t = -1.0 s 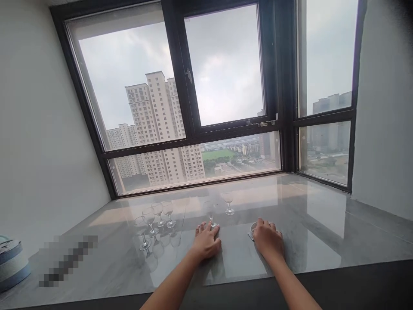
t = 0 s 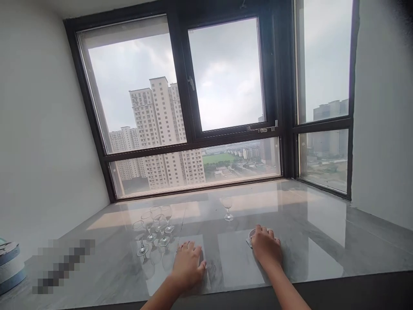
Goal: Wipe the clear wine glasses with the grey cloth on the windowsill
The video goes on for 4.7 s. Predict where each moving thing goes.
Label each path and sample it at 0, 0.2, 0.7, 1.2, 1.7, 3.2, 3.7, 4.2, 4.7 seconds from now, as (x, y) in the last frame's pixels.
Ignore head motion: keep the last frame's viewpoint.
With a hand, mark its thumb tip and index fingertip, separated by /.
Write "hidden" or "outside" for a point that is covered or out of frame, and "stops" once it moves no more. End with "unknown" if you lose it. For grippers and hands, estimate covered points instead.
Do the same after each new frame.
grey cloth: (252, 238) (253, 236) (254, 235) (253, 238) (253, 237) (253, 233) (251, 235) (250, 236) (244, 235)
clear wine glass: (228, 208) (228, 208) (228, 212) (168, 242) (172, 241) (204, 215) (204, 215) (203, 213) (211, 217)
left hand: (204, 260)/(201, 246) (227, 239)/(225, 224) (232, 232)/(236, 225) (168, 279)/(179, 262) (175, 273)/(184, 264) (210, 232)/(211, 232) (208, 231)/(210, 234) (203, 230)/(208, 230) (202, 232)/(207, 228)
right hand: (258, 233)/(257, 231) (258, 232)/(257, 230) (259, 232)/(257, 227) (258, 234)/(258, 231) (258, 234)/(259, 225) (253, 234)/(255, 223) (252, 239)/(252, 221) (256, 238)/(252, 220) (246, 237)/(247, 219)

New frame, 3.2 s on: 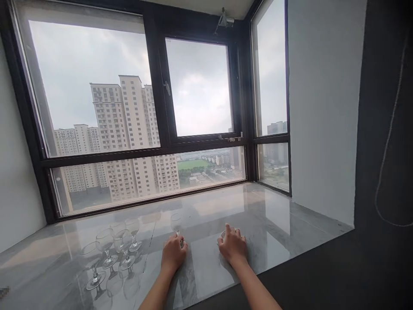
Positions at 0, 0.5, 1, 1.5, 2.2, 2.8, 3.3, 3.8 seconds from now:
grey cloth: (224, 236) (222, 239) (221, 239) (216, 240) (217, 238) (214, 241) (212, 244) (208, 238)
clear wine glass: (177, 225) (177, 225) (176, 222) (185, 226) (188, 227) (188, 229) (192, 233) (195, 240)
left hand: (184, 242)/(184, 243) (181, 242)/(183, 245) (176, 242)/(181, 241) (174, 244)/(180, 239) (178, 243)/(182, 235) (178, 244)/(182, 240) (178, 244)/(184, 242) (182, 244)/(186, 246)
right hand: (224, 237)/(226, 226) (223, 242)/(223, 225) (227, 241)/(223, 223) (218, 242)/(219, 223) (227, 244)/(216, 227) (223, 241)/(217, 226) (219, 250)/(216, 232) (218, 245)/(212, 227)

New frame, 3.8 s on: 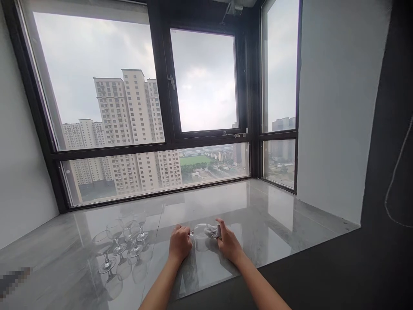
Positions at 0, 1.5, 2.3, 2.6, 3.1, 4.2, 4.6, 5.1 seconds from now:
grey cloth: (212, 231) (212, 230) (206, 240) (206, 234) (212, 239) (220, 239) stops
clear wine glass: (199, 232) (202, 231) (198, 235) (202, 231) (214, 226) (229, 212) (232, 207) (231, 207)
left hand: (186, 235)/(190, 237) (194, 236)/(196, 235) (189, 227)/(189, 226) (201, 226)/(198, 229) (209, 239)/(212, 231) (211, 241)/(206, 223) stops
right hand: (222, 237)/(215, 221) (218, 234)/(215, 219) (207, 239)/(207, 225) (213, 231)/(212, 219) (210, 236)/(218, 212) (226, 212)/(235, 202) (230, 208)/(239, 199) (231, 213)/(238, 203)

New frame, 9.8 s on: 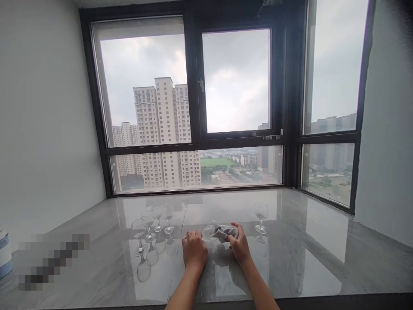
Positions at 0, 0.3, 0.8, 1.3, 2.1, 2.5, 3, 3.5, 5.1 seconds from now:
grey cloth: (225, 232) (222, 233) (226, 231) (228, 233) (219, 238) (219, 237) (216, 238) (217, 241) (222, 268)
left hand: (199, 239)/(200, 238) (200, 237)/(202, 238) (199, 237)/(201, 229) (202, 239)/(206, 232) (203, 238)/(208, 237) (202, 241)/(207, 233) (200, 240)/(203, 238) (200, 237)/(203, 234) (218, 247)/(213, 228)
right hand: (229, 233)/(230, 224) (222, 231)/(227, 223) (231, 237)/(229, 223) (226, 237)/(227, 224) (224, 234)/(225, 224) (226, 234)/(229, 223) (221, 243)/(218, 226) (226, 242)/(221, 225) (215, 238)/(220, 220)

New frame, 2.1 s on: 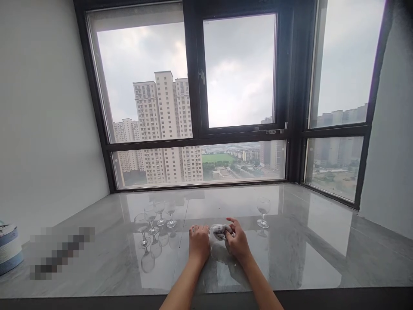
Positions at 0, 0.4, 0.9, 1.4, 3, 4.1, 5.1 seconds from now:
grey cloth: (221, 232) (221, 230) (218, 232) (219, 234) (224, 260) stops
clear wine glass: (215, 232) (216, 230) (214, 232) (212, 231) (215, 226) (216, 227) (262, 222)
left hand: (205, 232)/(210, 231) (204, 234)/(209, 227) (202, 233)/(205, 231) (202, 231)/(205, 228) (219, 240)/(215, 223) stops
right hand: (226, 228)/(227, 218) (228, 228)/(231, 218) (223, 236)/(220, 220) (228, 236)/(223, 219) (217, 231)/(222, 214) (217, 228)/(220, 216) (259, 223)/(272, 219)

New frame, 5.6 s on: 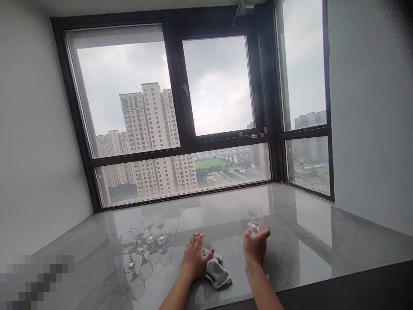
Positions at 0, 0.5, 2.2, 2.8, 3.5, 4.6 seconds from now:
grey cloth: (217, 272) (217, 272) (210, 238) (213, 235) (218, 232) (211, 242)
clear wine glass: (128, 250) (128, 250) (127, 249) (193, 237) (193, 238) (200, 244)
left hand: (211, 250)/(204, 236) (197, 244)/(194, 237) (133, 252)/(133, 253) (183, 244)/(187, 241) (183, 244)/(186, 239) (190, 249)/(196, 240)
right hand: (250, 230)/(265, 224) (228, 234)/(231, 224) (223, 244)/(219, 228) (222, 241)/(221, 226) (227, 238)/(226, 222) (215, 245)/(215, 226)

